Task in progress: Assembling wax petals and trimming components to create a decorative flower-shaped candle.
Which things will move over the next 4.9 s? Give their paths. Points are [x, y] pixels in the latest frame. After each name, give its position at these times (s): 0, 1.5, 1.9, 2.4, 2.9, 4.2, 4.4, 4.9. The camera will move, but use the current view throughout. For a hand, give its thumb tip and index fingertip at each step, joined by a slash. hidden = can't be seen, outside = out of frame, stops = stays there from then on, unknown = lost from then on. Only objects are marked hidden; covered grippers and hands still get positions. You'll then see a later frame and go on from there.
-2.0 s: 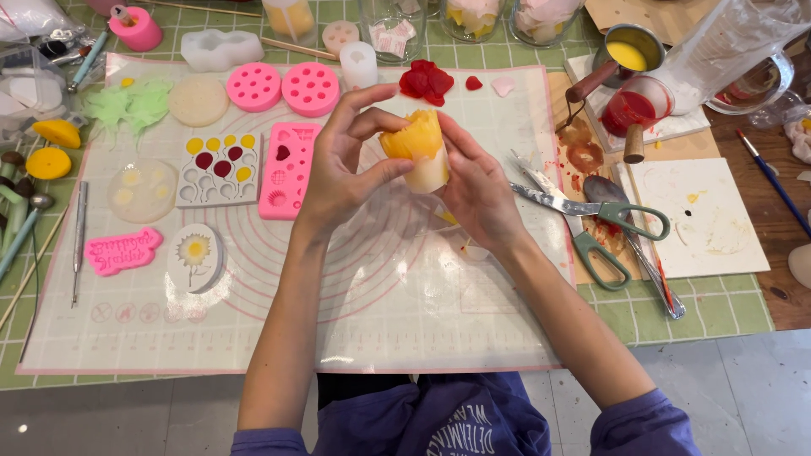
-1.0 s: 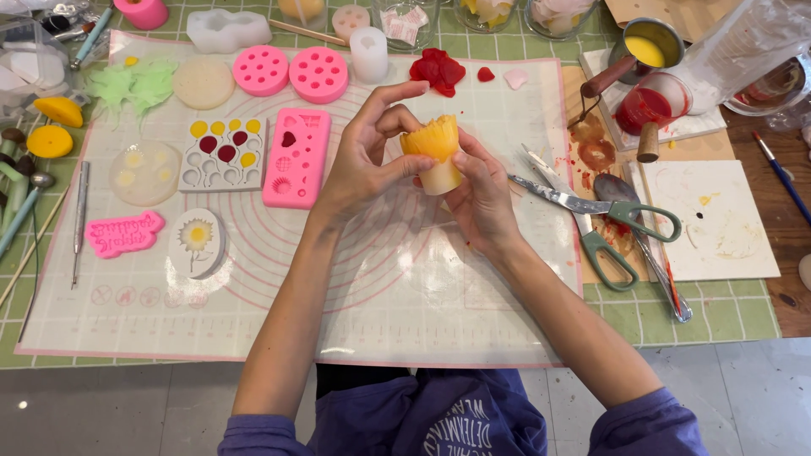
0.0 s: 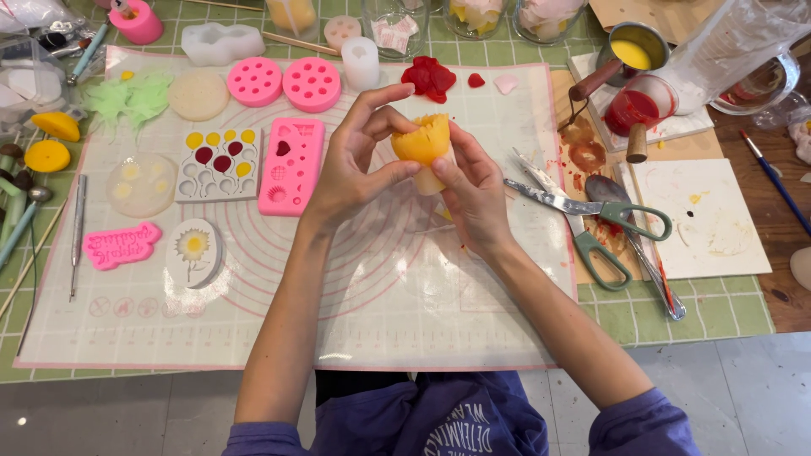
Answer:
yellow and white wax flower candle: [423, 149] [449, 139] [462, 141] [474, 126] [461, 127] [448, 141] [450, 140] [464, 149]
left hand: [423, 170]/[409, 84] [422, 145]/[424, 122] [440, 165]/[455, 147] [471, 178]/[458, 156] [434, 145]/[428, 135] [430, 155]/[424, 152] [427, 155]/[424, 148] [442, 175]/[448, 167]
right hand: [441, 160]/[437, 121] [475, 135]/[433, 126] [469, 136]/[447, 132] [504, 121]/[456, 113] [469, 142]/[470, 98] [433, 174]/[444, 116] [433, 174]/[449, 116] [432, 174]/[456, 115]

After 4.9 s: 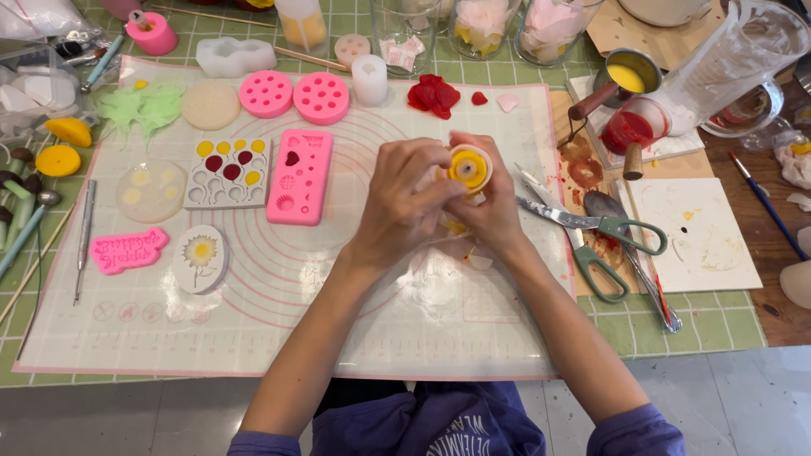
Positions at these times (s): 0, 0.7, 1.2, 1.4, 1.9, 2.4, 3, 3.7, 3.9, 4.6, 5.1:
yellow and white wax flower candle: [468, 168] [469, 176] [472, 180] [476, 174] [458, 184] [465, 167] [430, 155] [400, 178] [407, 181] stops
left hand: [447, 193]/[454, 185] [450, 172]/[455, 156] [473, 204]/[478, 159] [476, 202]/[472, 142] [451, 171]/[449, 164] [475, 191]/[466, 184] [399, 147]/[400, 143] [363, 146]/[365, 133] [361, 153]/[363, 128] [411, 213]/[405, 121] [411, 213]/[408, 124]
right hand: [436, 192]/[460, 137] [439, 185]/[458, 152] [438, 205]/[452, 167] [440, 195]/[457, 157] [433, 197]/[451, 154] [446, 175]/[465, 145] [424, 190]/[444, 120] [397, 216]/[387, 148] [435, 167]/[432, 136] [444, 200]/[429, 165] [430, 213]/[424, 153]

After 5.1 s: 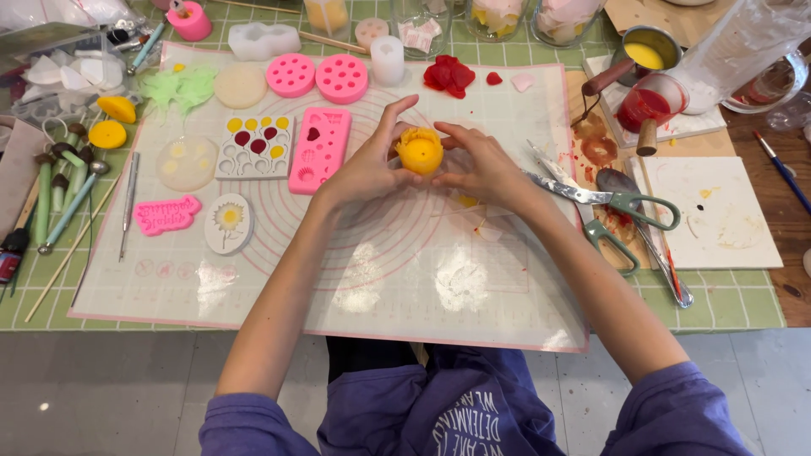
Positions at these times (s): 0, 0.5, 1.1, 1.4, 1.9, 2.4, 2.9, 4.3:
yellow and white wax flower candle: [419, 152] [422, 155] [423, 155] [420, 154] [422, 155] [422, 155] [427, 154] [441, 147]
left hand: [420, 183]/[417, 95] [425, 188]/[416, 102] [426, 184]/[409, 100] stops
right hand: [439, 184]/[434, 125] [428, 190]/[429, 135] [433, 187]/[417, 143] [430, 185]/[417, 139] [432, 186]/[417, 148] [430, 188]/[419, 143] [434, 197]/[421, 138] [440, 177]/[443, 126]

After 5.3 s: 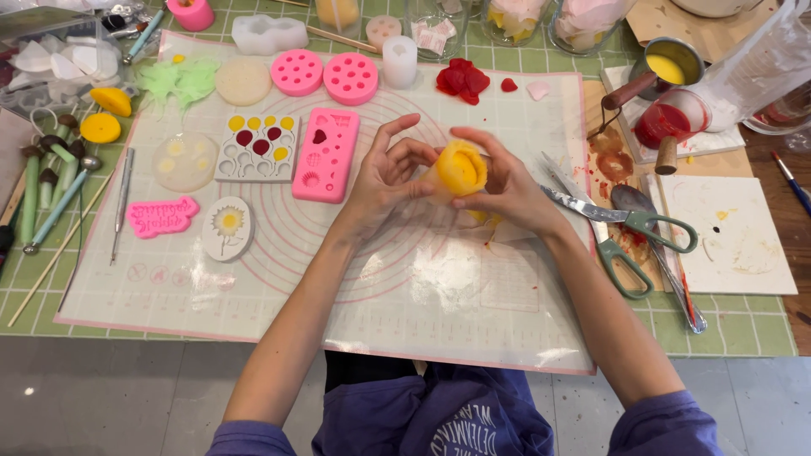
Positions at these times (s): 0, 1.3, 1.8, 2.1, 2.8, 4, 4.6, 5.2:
yellow and white wax flower candle: [457, 171] [449, 146] [455, 157] [452, 159] [467, 159] [463, 166] [452, 159] [449, 165]
left hand: [437, 197]/[419, 119] [445, 182]/[399, 106] [450, 187]/[417, 117] [451, 187]/[415, 121] [448, 180]/[438, 130] [447, 176]/[428, 132] [444, 180]/[437, 150] [440, 183]/[431, 162]
right hand: [455, 208]/[452, 139] [454, 181]/[455, 126] [452, 183]/[449, 143] [447, 190]/[447, 142] [481, 156]/[467, 127] [464, 173]/[452, 141] [468, 172]/[450, 140] [458, 181]/[450, 140]

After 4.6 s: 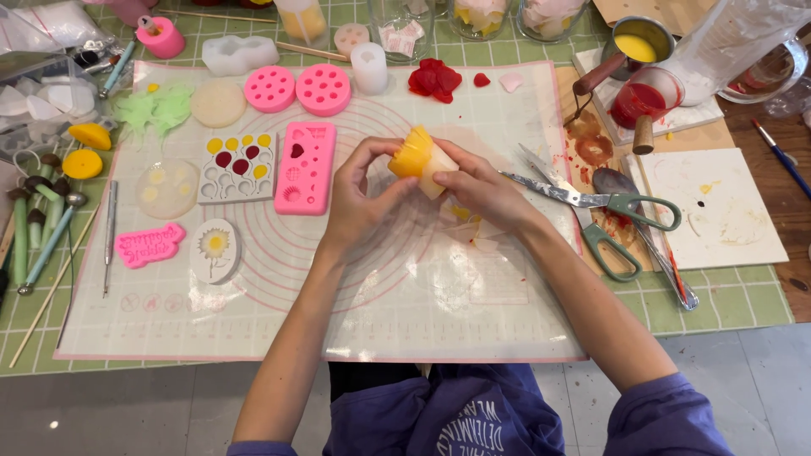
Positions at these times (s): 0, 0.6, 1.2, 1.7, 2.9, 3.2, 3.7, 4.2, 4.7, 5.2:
yellow and white wax flower candle: [422, 161] [421, 166] [419, 168] [417, 169] [414, 166] [415, 168] [418, 165] [417, 164] [437, 178] [447, 178]
left hand: [415, 183]/[404, 153] [412, 186]/[401, 166] [413, 187]/[402, 163] [415, 184]/[402, 163] [414, 183]/[402, 151] [415, 190]/[404, 150] [415, 187]/[405, 149] [417, 185]/[405, 154] [426, 214]/[428, 183] [418, 209]/[430, 186]
right hand: [439, 172]/[421, 141] [431, 182]/[420, 141] [427, 186]/[417, 137] [427, 181]/[415, 139] [426, 178]/[415, 140] [431, 173]/[418, 141] [435, 170]/[418, 141] [425, 183]/[422, 126] [422, 211]/[423, 161] [422, 203]/[443, 154]

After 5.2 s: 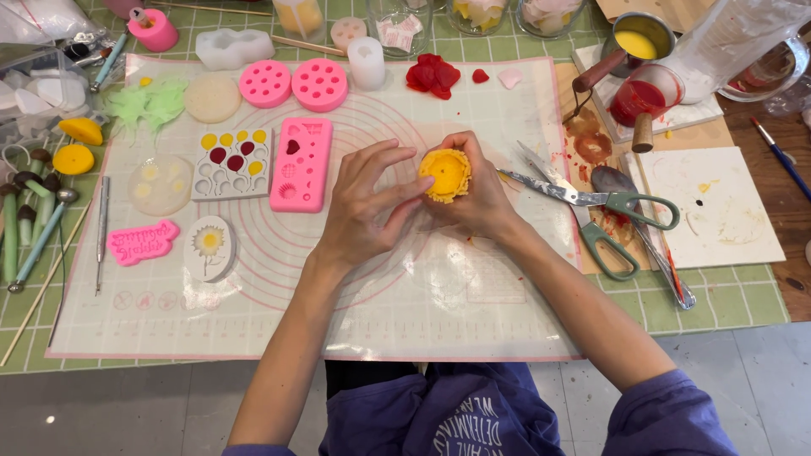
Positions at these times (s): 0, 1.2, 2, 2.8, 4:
yellow and white wax flower candle: [445, 175] [424, 188] [422, 190] [451, 167] [484, 150]
left hand: [416, 205]/[429, 182] [400, 172]/[402, 170] [417, 155]/[407, 163] [442, 133]/[438, 126] [465, 161]/[456, 123]
right hand: [420, 200]/[441, 150] [417, 217]/[409, 172] [413, 224]/[405, 181] [422, 186]/[444, 142] [444, 157]/[489, 120]

